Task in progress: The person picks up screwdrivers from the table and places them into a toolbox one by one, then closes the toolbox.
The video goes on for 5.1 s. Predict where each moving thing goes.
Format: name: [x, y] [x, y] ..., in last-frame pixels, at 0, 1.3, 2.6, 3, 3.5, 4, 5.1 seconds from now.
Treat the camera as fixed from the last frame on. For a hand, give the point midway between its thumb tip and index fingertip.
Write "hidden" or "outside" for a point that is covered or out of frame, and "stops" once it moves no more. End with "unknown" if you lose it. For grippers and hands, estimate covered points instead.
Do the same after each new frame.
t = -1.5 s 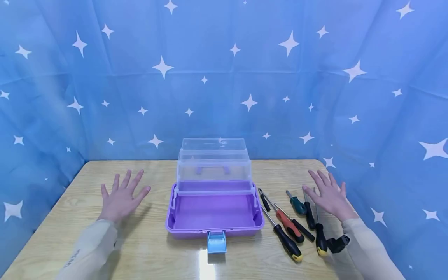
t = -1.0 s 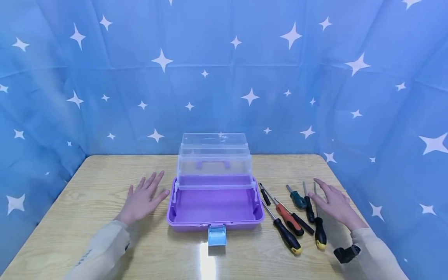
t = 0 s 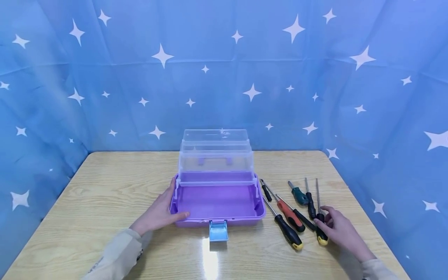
slim black and yellow screwdriver: [321, 219] [329, 210] [322, 195] [316, 195] [310, 197] [306, 199] [287, 197]
right hand: [323, 215] [333, 210] [328, 196] [322, 196] [317, 199] [312, 200] [295, 197]

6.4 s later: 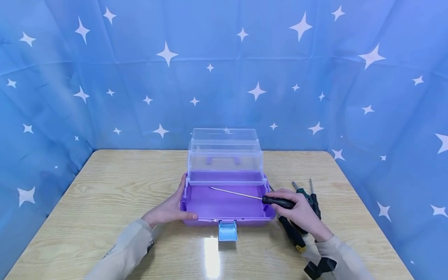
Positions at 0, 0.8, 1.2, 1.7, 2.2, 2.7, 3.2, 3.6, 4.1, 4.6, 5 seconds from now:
slim black and yellow screwdriver: [267, 200] [254, 199] [246, 203] [243, 206] [241, 208] [239, 209] [241, 214] stops
right hand: [275, 201] [262, 199] [254, 203] [251, 205] [248, 209] [247, 211] [252, 206] [269, 200] [283, 203] [293, 207] [296, 208]

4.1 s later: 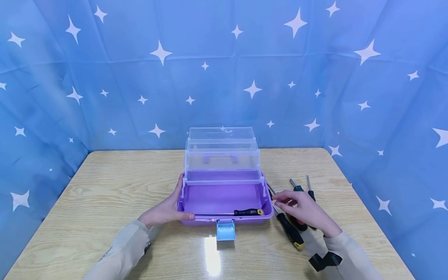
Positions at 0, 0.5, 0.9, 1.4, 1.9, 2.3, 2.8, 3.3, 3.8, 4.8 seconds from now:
orange and black screwdriver: [285, 205] [285, 205] [285, 205] [285, 206] [285, 206] [286, 206] [288, 203] [290, 203] [292, 200] [293, 200]
right hand: [280, 201] [290, 205] [294, 206] [294, 205] [293, 208] [294, 208] [297, 206] [299, 205] [301, 203] [303, 203]

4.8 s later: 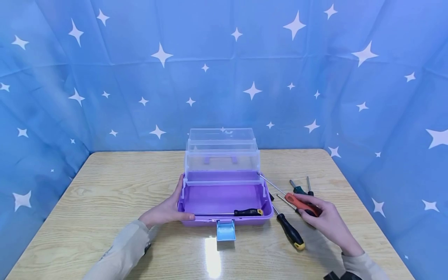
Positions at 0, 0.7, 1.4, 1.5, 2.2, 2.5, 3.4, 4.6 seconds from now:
orange and black screwdriver: [293, 200] [283, 202] [274, 203] [274, 203] [264, 199] [260, 199] [247, 198] [233, 206]
right hand: [303, 203] [293, 206] [283, 205] [282, 205] [273, 202] [269, 200] [256, 200] [241, 207]

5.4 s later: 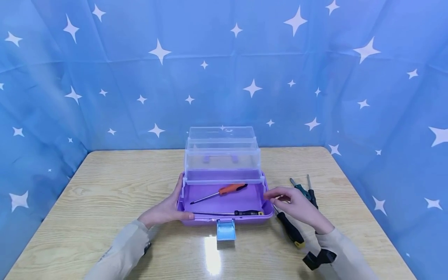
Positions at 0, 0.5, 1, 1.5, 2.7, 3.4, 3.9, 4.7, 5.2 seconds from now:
thick black and yellow screwdriver: [283, 219] [283, 219] [283, 219] [283, 219] [289, 214] [293, 207] [295, 204] [298, 199] [302, 196]
right hand: [273, 197] [284, 202] [290, 208] [289, 213] [292, 211] [296, 205] [297, 202] [303, 198] [307, 195]

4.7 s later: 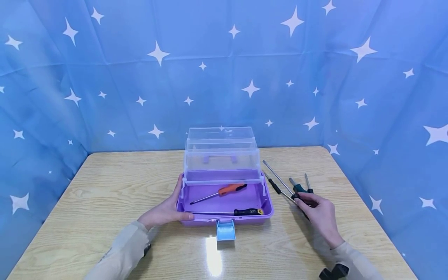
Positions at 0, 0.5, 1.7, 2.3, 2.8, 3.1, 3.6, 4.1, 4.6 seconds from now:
thick black and yellow screwdriver: [298, 198] [301, 195] [305, 183] [307, 181] [303, 181] [299, 182] [292, 184] [286, 185] [281, 187]
right hand: [302, 198] [306, 194] [311, 182] [312, 180] [309, 181] [305, 182] [299, 185] [292, 185] [287, 187]

